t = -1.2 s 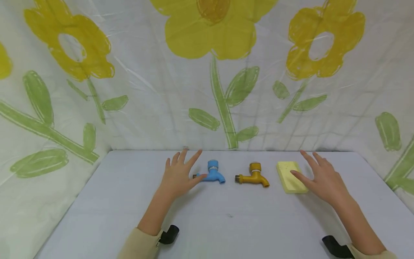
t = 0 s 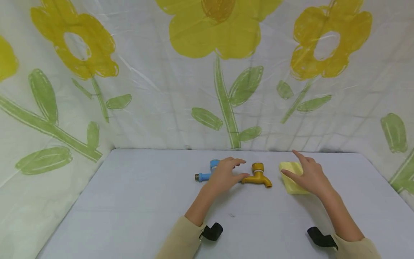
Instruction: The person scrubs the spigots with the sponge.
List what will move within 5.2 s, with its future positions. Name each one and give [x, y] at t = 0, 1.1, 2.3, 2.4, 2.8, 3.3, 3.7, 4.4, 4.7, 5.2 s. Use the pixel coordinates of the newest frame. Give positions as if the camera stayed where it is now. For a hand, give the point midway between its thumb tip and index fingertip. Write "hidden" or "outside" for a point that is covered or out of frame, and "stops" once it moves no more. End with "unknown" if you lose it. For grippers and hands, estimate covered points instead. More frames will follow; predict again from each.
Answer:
yellow-orange spigot: [258, 178] [258, 178] [259, 177] [260, 177] [262, 173] [263, 166] [261, 161] [261, 159] [261, 158] [264, 161]
pale yellow sponge: [294, 178] [294, 177] [296, 176] [295, 176] [295, 176] [291, 171] [289, 165] [283, 159] stops
left hand: [245, 169] [249, 180] [249, 178] [249, 178] [250, 175] [249, 168] [247, 164] [247, 163] [247, 162] [250, 165]

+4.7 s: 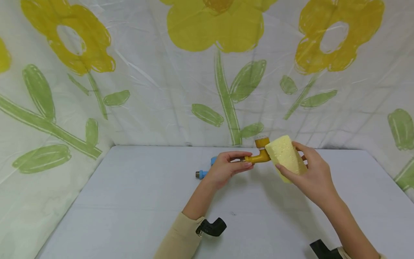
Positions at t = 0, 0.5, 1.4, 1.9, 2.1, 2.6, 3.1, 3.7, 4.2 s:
yellow-orange spigot: [263, 156] [266, 159] [264, 157] [261, 154] [262, 155] [262, 155] [260, 153] [261, 154] [261, 142]
pale yellow sponge: [286, 157] [286, 155] [286, 156] [286, 160] [287, 159] [286, 160] [284, 160] [281, 160] [274, 162]
right hand: [283, 156] [284, 154] [284, 156] [283, 159] [284, 158] [283, 158] [281, 158] [279, 158] [273, 162]

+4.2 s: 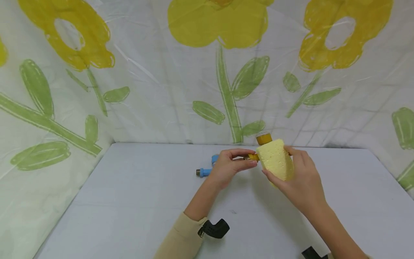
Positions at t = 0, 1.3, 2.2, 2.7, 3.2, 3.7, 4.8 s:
yellow-orange spigot: [263, 140] [257, 154] [258, 163] [258, 160] [256, 158] stops
pale yellow sponge: [276, 161] [274, 165] [271, 168] [275, 166] [277, 164] [278, 164] [286, 158]
right hand: [275, 161] [272, 161] [269, 163] [272, 161] [275, 157] [276, 155] [288, 149]

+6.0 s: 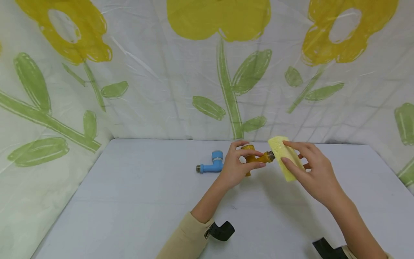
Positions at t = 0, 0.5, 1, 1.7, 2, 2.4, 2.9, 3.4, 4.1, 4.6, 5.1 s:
pale yellow sponge: [287, 157] [286, 158] [291, 156] [290, 153] [292, 151] [294, 151] [288, 154] [288, 154] [274, 161] [277, 158] [274, 160]
left hand: [261, 160] [261, 158] [251, 147] [250, 145] [251, 146] [251, 146] [250, 146] [252, 147] [247, 143] stops
right hand: [281, 151] [281, 151] [288, 148] [284, 153] [285, 152] [286, 152] [281, 154] [279, 156] [268, 161] stops

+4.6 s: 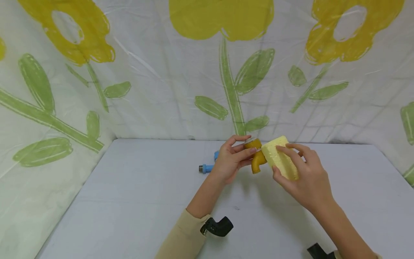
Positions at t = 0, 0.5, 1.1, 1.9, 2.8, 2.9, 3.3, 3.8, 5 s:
yellow-orange spigot: [258, 158] [258, 157] [257, 157] [257, 158] [257, 158] [256, 156] [257, 156] [256, 147] [256, 149]
pale yellow sponge: [281, 158] [277, 160] [276, 161] [275, 163] [277, 164] [275, 165] [278, 163] [278, 165] [279, 161]
right hand: [275, 159] [273, 160] [271, 161] [270, 162] [272, 165] [270, 166] [273, 165] [270, 168] [273, 163]

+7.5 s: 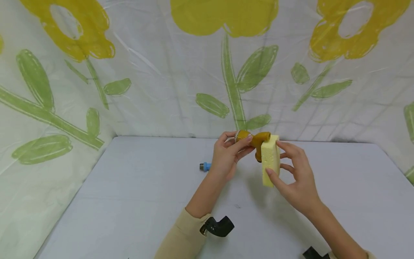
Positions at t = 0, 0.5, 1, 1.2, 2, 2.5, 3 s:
yellow-orange spigot: [257, 141] [258, 142] [257, 142] [257, 143] [254, 139] [253, 138] [249, 134]
left hand: [243, 136] [243, 138] [243, 138] [244, 138] [239, 135] [239, 134] [236, 132]
right hand: [271, 157] [271, 157] [270, 160] [270, 160] [271, 166] stops

